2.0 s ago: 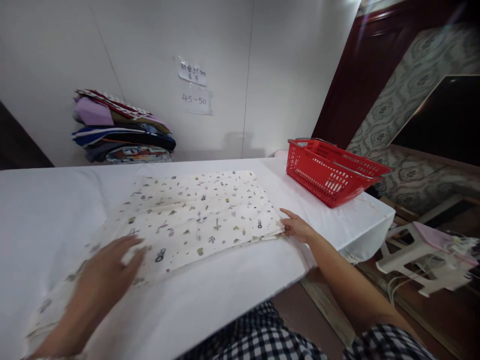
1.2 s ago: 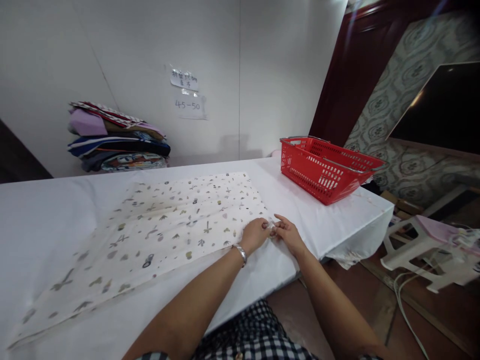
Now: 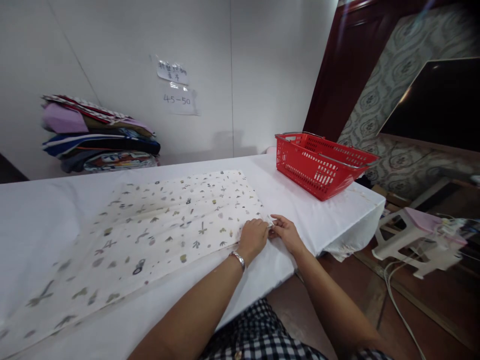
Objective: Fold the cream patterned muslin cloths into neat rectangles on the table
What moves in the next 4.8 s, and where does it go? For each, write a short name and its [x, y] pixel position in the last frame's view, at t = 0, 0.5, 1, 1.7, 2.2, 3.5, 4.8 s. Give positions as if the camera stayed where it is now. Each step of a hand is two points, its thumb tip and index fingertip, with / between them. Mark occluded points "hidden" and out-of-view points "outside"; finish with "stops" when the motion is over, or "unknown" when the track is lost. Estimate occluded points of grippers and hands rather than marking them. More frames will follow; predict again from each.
left hand: [267, 229]/[268, 231] [268, 229]/[268, 232] [264, 231]/[266, 224] [259, 235]/[261, 238] [261, 240]/[262, 239] [238, 247]/[240, 247] [233, 244]/[234, 250]
right hand: [271, 227]/[270, 217] [271, 224]/[270, 212] [276, 219]/[275, 210] [275, 231]/[274, 229] [272, 232]/[273, 231] [269, 209]/[276, 212] [277, 221]/[280, 217]

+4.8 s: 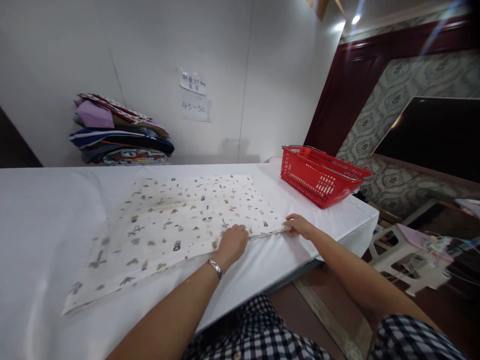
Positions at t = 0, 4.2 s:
left hand: [245, 238]/[245, 243] [101, 259]/[90, 253]

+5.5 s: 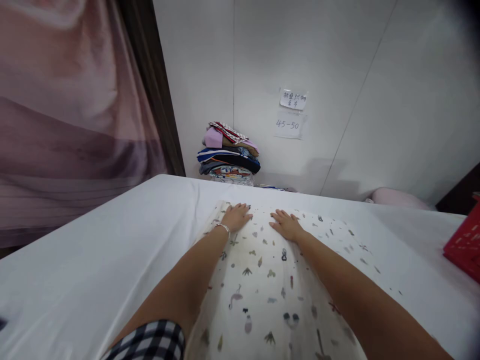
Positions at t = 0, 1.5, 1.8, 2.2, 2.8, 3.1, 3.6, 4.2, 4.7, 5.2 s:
cream patterned muslin cloth: [279, 260] [279, 260] [279, 260] [279, 260] [279, 260] [287, 286] [290, 288] [291, 284] stops
left hand: [250, 215]/[249, 207] [227, 212]/[226, 208] [241, 237]/[238, 226] [226, 265]/[220, 242] [212, 319]/[215, 287] outside outside outside outside outside
right hand: [271, 223]/[272, 214] [344, 262]/[343, 247] [346, 261]/[344, 246] [381, 308]/[376, 284] [389, 354]/[373, 323] outside outside outside outside outside

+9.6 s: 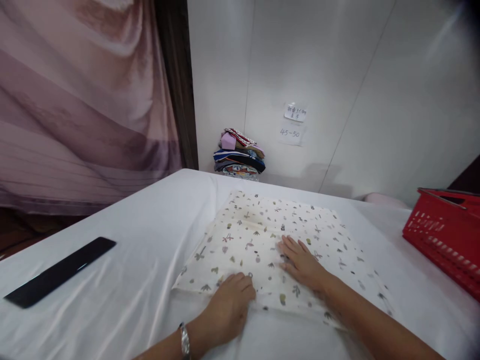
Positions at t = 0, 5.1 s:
right hand: [282, 267]/[277, 245] [351, 256]/[352, 247]

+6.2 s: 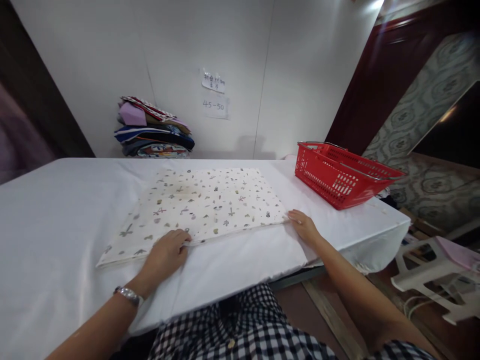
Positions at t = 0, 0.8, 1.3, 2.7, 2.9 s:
left hand: [182, 247]/[190, 243] [189, 236]/[191, 233] [191, 243]/[196, 240] [120, 264]/[127, 260] [110, 264]/[122, 262]
right hand: [291, 219]/[286, 215] [285, 222]/[277, 219] [290, 218]/[282, 217] [210, 243]/[198, 243] [209, 243]/[198, 242]

